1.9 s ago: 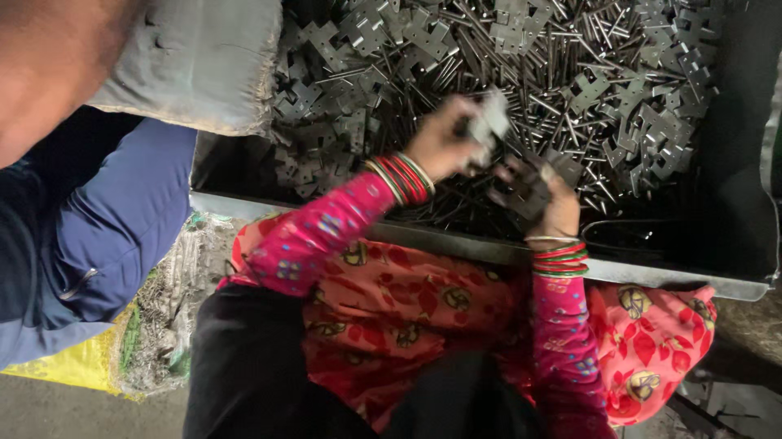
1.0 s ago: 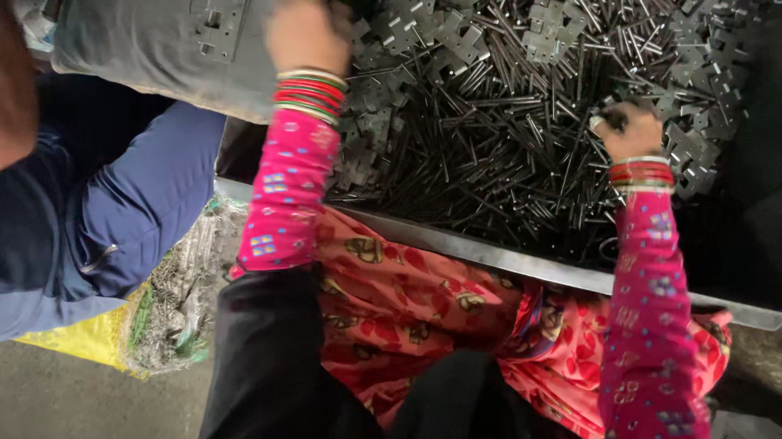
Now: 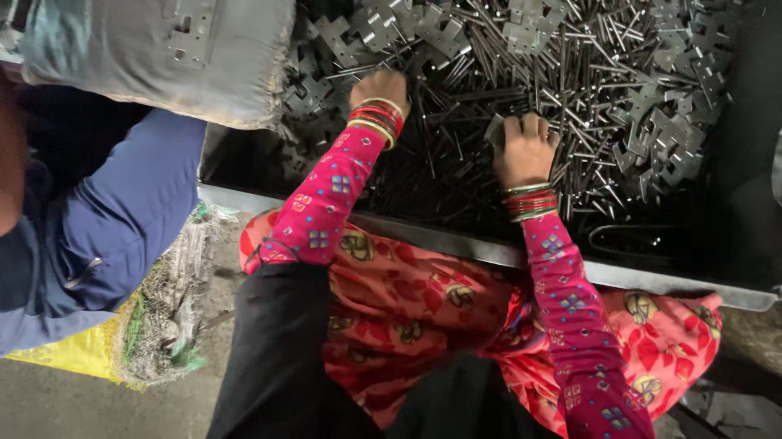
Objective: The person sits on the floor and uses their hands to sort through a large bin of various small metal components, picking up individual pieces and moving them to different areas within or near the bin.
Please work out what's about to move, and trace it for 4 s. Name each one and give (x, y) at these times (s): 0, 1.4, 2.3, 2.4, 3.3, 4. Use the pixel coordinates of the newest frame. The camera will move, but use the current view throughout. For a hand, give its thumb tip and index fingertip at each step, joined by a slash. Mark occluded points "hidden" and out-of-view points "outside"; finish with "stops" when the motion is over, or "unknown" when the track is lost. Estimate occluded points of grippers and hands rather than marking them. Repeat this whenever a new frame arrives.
notched steel hinge leaf: (501, 130) (559, 201) hidden hidden hidden hidden
steel hinge piece: hidden (452, 128) (440, 38) (312, 0) hidden hidden
steel hinge piece: hidden hidden hidden hidden (608, 206) (438, 186)
left hand: (402, 94)/(397, 91) (445, 145)/(439, 107) (397, 72)/(404, 47) (302, 21)/(299, 8) (308, 76)/(305, 67) (366, 59)/(345, 43)
right hand: (498, 139)/(511, 126) (554, 181)/(553, 172) (612, 135)/(629, 134) (614, 133)/(638, 130) (655, 173)/(634, 181) (449, 193)/(449, 185)

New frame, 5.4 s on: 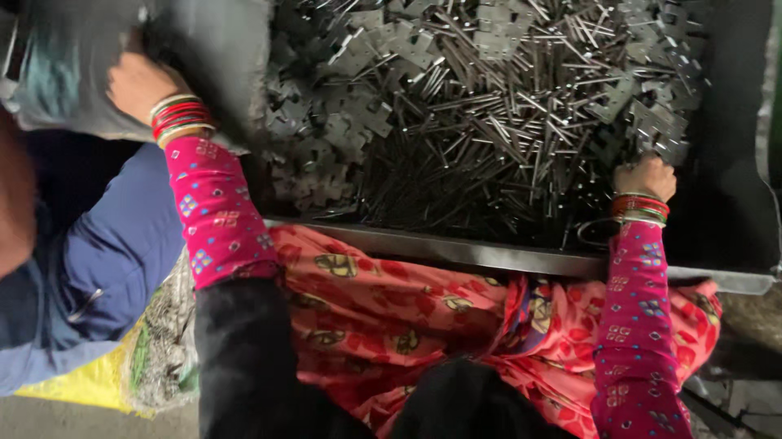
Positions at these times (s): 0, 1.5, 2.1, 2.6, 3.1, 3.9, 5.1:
steel hinge piece: hidden (431, 59) (491, 129) (312, 96) (133, 62) stops
steel hinge piece: hidden hidden hidden hidden (626, 148) (614, 171) (462, 110)
left hand: (156, 54)/(143, 60) (410, 76)/(407, 38) (464, 155)/(471, 122) (169, 45)/(158, 38) (316, 95)/(315, 93) (342, 98)/(338, 97) (435, 130)/(430, 122)
right hand: (625, 164)/(644, 162) (601, 140)/(608, 134) (540, 169)/(548, 155) (593, 160)/(603, 152) (601, 153)/(622, 143) (609, 172)/(611, 150) (537, 167)/(543, 155)

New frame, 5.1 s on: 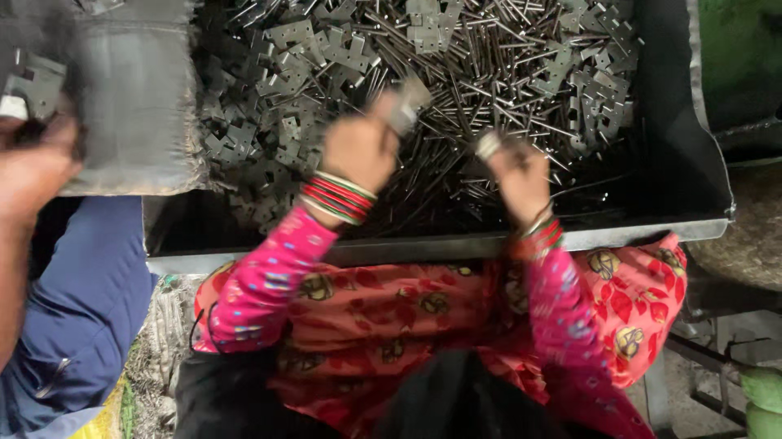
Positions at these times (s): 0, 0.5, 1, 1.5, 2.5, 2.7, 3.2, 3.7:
steel hinge piece: (407, 105) (237, 106) (80, 107) (80, 107) hidden hidden hidden hidden
steel hinge piece: hidden hidden hidden (327, 114) (446, 181) (405, 114) (235, 107) (82, 101)
left hand: (385, 129)/(379, 121) (75, 88)/(70, 86) (291, 143)/(289, 141) (308, 103)/(298, 96) (441, 177)/(435, 148) (383, 118)/(385, 103) (75, 92)/(47, 77) (311, 116)/(304, 116)
right hand: (492, 149)/(495, 136) (579, 133)/(587, 120) (600, 114)/(602, 104) (444, 122)/(455, 117) (465, 143)/(445, 148) (499, 142)/(487, 131) (582, 117)/(610, 121) (665, 104)/(629, 99)

